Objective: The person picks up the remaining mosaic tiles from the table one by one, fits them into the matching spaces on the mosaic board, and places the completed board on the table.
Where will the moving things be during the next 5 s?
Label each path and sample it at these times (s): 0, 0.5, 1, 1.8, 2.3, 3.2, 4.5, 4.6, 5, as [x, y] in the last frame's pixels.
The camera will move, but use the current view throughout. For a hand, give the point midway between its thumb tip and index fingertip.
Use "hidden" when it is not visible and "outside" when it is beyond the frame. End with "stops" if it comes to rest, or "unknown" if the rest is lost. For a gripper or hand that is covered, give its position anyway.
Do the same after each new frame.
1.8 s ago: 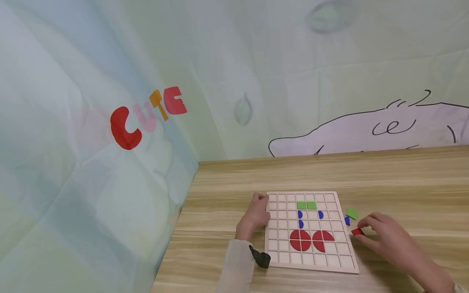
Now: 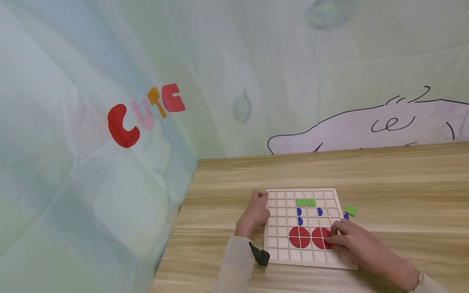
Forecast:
blue semicircle tile: [346, 216] [346, 216] [346, 216] [345, 215] hidden hidden [334, 207] [332, 208] [325, 211]
right hand: [317, 242] [319, 241] [338, 219] [336, 218] [336, 215] [341, 219] [326, 203] [324, 204] [316, 209]

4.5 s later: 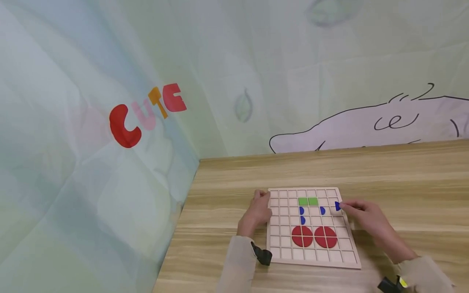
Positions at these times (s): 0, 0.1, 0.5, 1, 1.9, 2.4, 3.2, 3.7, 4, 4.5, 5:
blue semicircle tile: [337, 206] [335, 207] [327, 210] [325, 217] [324, 220] stops
green square tile: hidden hidden hidden hidden hidden hidden [354, 208] [355, 207] [355, 206] [351, 203] [344, 199]
right hand: [329, 203] [327, 203] [319, 208] [317, 213] [318, 218] [319, 220] [340, 206] [344, 207] [344, 206] [342, 203] [332, 199]

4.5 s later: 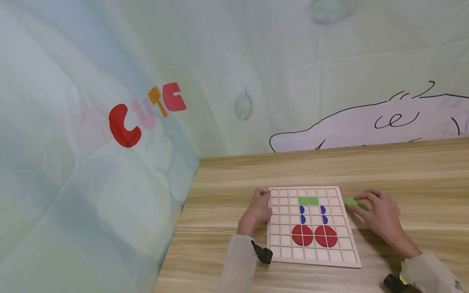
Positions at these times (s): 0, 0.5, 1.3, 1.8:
green square tile: [351, 202] [344, 198] [327, 198] [324, 198]
right hand: [342, 202] [333, 198] [316, 198] [314, 199]

